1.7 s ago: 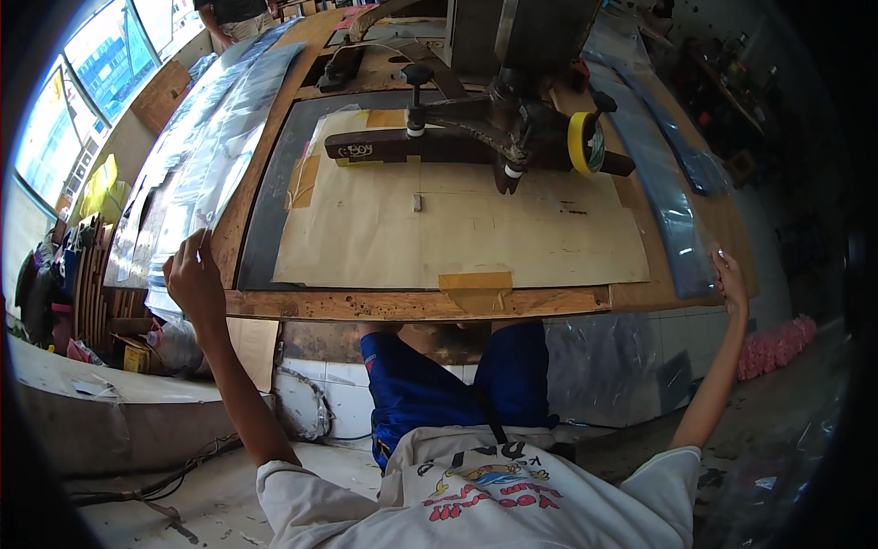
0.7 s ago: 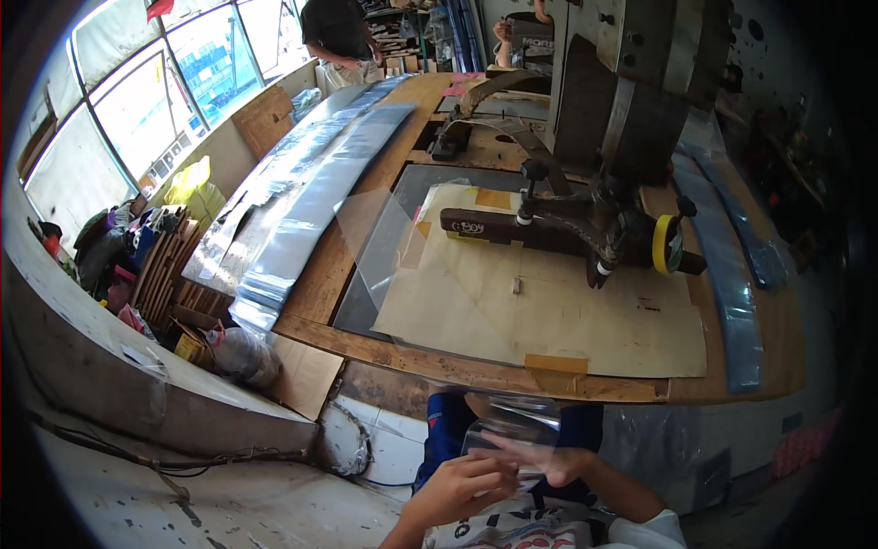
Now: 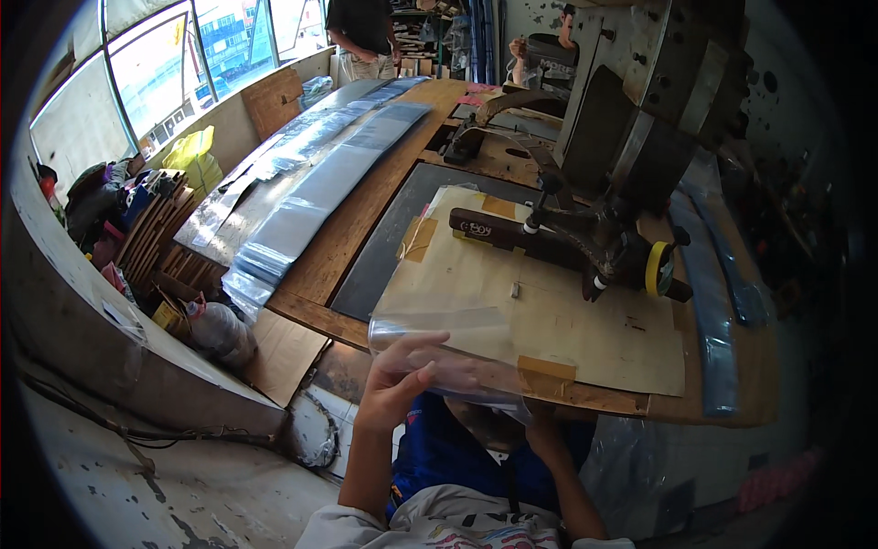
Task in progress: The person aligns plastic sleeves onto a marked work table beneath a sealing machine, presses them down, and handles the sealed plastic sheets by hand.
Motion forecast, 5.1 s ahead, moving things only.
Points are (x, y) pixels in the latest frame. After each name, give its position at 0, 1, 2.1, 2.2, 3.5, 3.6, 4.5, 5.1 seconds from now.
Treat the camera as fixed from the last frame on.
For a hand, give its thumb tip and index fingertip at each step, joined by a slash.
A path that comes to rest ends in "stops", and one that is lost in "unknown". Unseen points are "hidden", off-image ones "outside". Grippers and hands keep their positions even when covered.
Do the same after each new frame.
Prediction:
clear plastic sleeve: (446, 343) (559, 365) (552, 347) (550, 345) (540, 349) (541, 346) (545, 335) (536, 327)
left hand: (427, 368)/(445, 329) (489, 413)/(493, 407) (490, 426)/(494, 417) (489, 420)/(496, 411) (528, 436)/(555, 423) (524, 436)/(551, 417) (532, 329)/(533, 278) (514, 319)/(505, 268)
right hand: (515, 421)/(520, 400) (590, 354)/(611, 324) (524, 370)/(538, 323) (523, 369)/(537, 325) (539, 337)/(538, 308) (534, 338)/(535, 306) (541, 364)/(545, 324) (542, 349)/(545, 327)

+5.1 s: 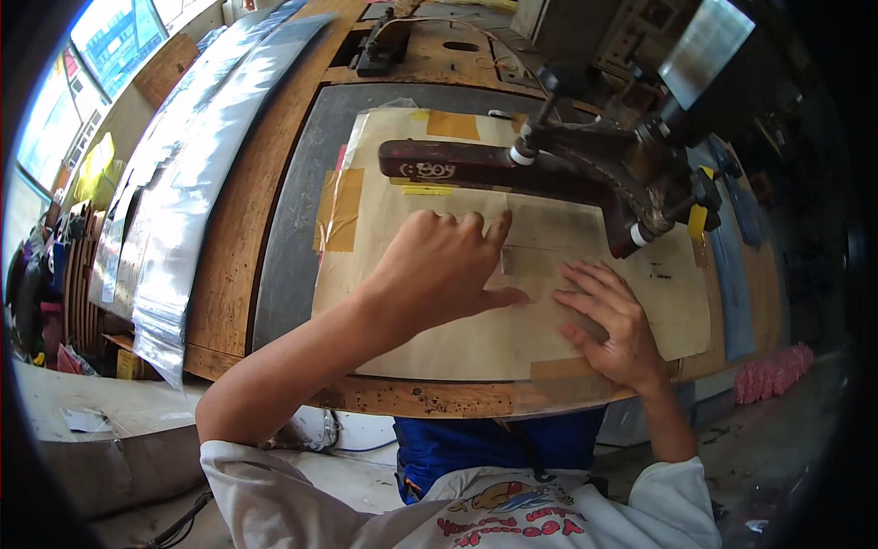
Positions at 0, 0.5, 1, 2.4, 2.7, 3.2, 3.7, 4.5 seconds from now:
left hand: (519, 295)/(491, 213) (521, 292)/(501, 213) (525, 286)/(506, 209) (526, 288)/(501, 210) (528, 285)/(503, 209) (520, 285)/(501, 229) (521, 290)/(501, 230) (520, 292)/(505, 224)
right hand: (563, 326)/(561, 293) (556, 345)/(556, 305) (552, 368)/(558, 323) (562, 347)/(561, 302) (562, 346)/(565, 302) (563, 346)/(565, 303) stops

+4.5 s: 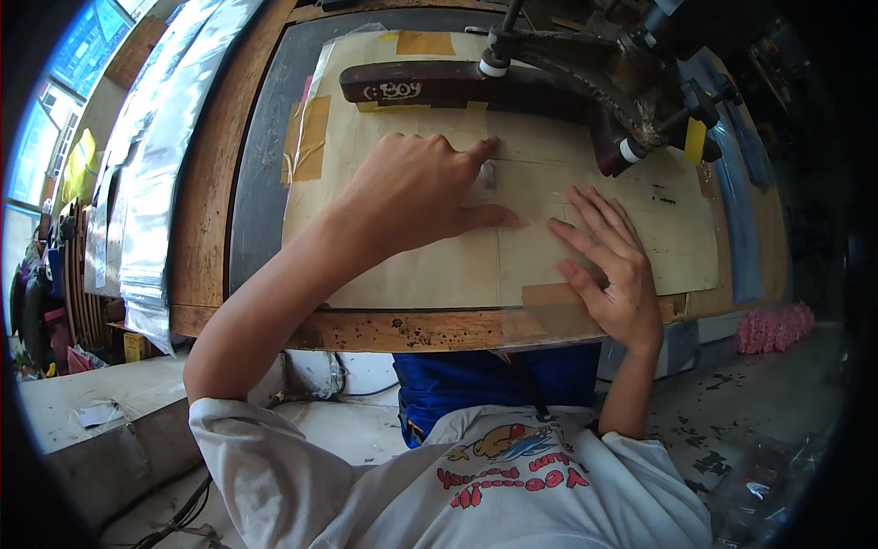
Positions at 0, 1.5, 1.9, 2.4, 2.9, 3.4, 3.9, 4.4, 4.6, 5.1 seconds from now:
clear plastic sleeve: (542, 222) (543, 225) (541, 224) (552, 230) (547, 235) (548, 237) (552, 229) (527, 233) (531, 235) (560, 246)
left hand: (506, 211)/(486, 140) (513, 234)/(485, 142) (501, 193)/(487, 164) (504, 230)/(503, 215) (508, 255)/(495, 237) (513, 242)/(498, 228) (535, 330)/(550, 300) (492, 357)/(490, 347) (453, 328)/(445, 315) (453, 326)/(446, 312)

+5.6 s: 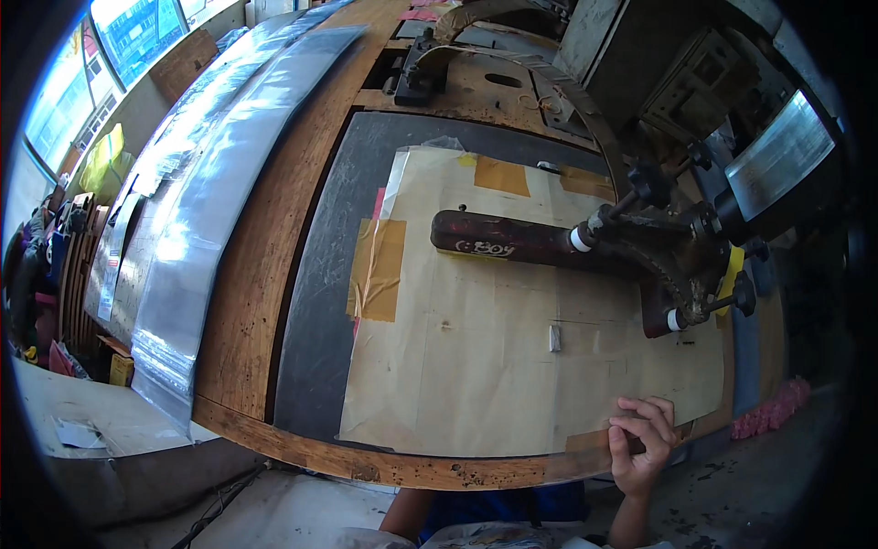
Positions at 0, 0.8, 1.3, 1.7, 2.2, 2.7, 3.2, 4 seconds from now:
clear plastic sleeve: (597, 371) (603, 389) (571, 361) (569, 351) (575, 358) (585, 371) (591, 365) (593, 363)
left hand: (463, 432)/(457, 418) (465, 435)/(458, 421) (462, 424)/(454, 410) (451, 412)/(442, 399) (488, 450)/(484, 432) (542, 475)/(548, 470) (562, 484)/(569, 477) (556, 475)/(561, 468)
right hand: (611, 424)/(615, 418) (615, 428)/(620, 421) (607, 417)/(612, 409) (604, 417)/(609, 402) (608, 413)/(613, 397) (589, 406)/(594, 357) (598, 411)/(607, 357) (603, 400)/(613, 348)

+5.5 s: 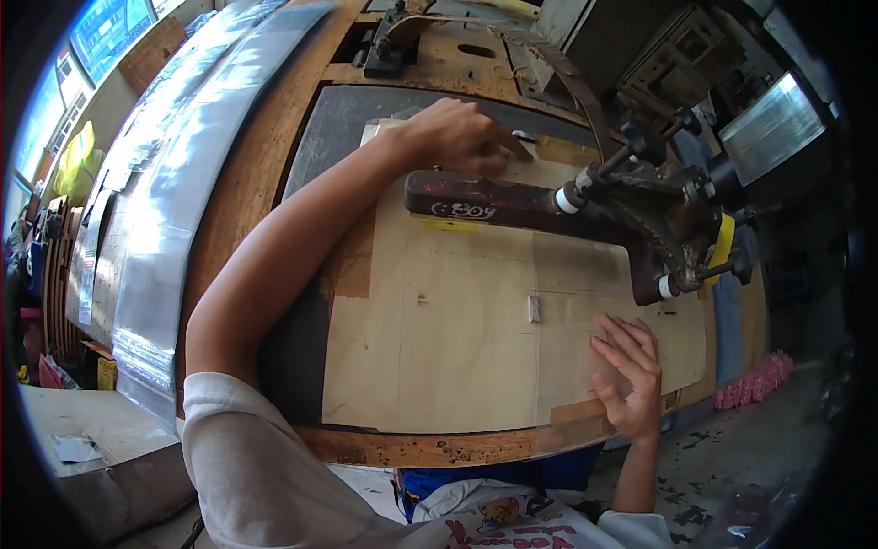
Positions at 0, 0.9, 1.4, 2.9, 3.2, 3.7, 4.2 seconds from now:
left hand: (496, 156)/(519, 153) (496, 150)/(519, 144) (491, 150)/(517, 145) (483, 143)/(496, 139) (492, 141)/(516, 139) (492, 144)/(513, 138) (493, 144)/(509, 138)
right hand: (591, 376)/(595, 335) (581, 378)/(594, 328) (610, 410)/(609, 379) (594, 413)/(604, 387) (601, 409)/(606, 387) (585, 429)/(596, 395) (579, 433)/(586, 397)

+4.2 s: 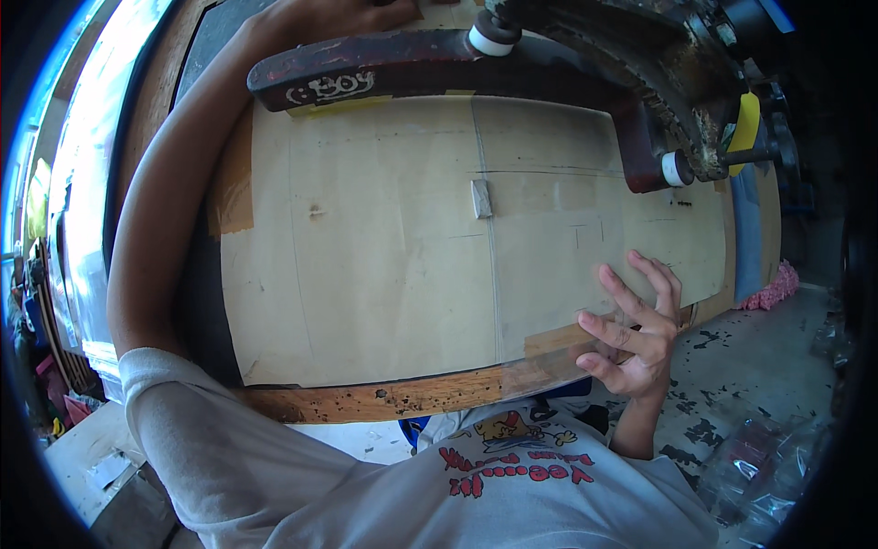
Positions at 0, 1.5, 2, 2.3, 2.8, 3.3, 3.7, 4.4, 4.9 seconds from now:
clear plastic sleeve: (551, 240) (555, 249) (536, 242) (548, 245) (545, 246) (501, 195) (483, 193) stops
left hand: (403, 3)/outside outside outside outside (458, 470)/(477, 450) (488, 317)/(488, 308) (486, 322)/(485, 310) (476, 328)/(482, 319) (483, 325)/(486, 317)
right hand: (569, 360)/(576, 314) (583, 347)/(587, 318) (612, 285)/(613, 279) (623, 280)/(622, 276) (622, 284)/(622, 277) (609, 296)/(613, 286) stops

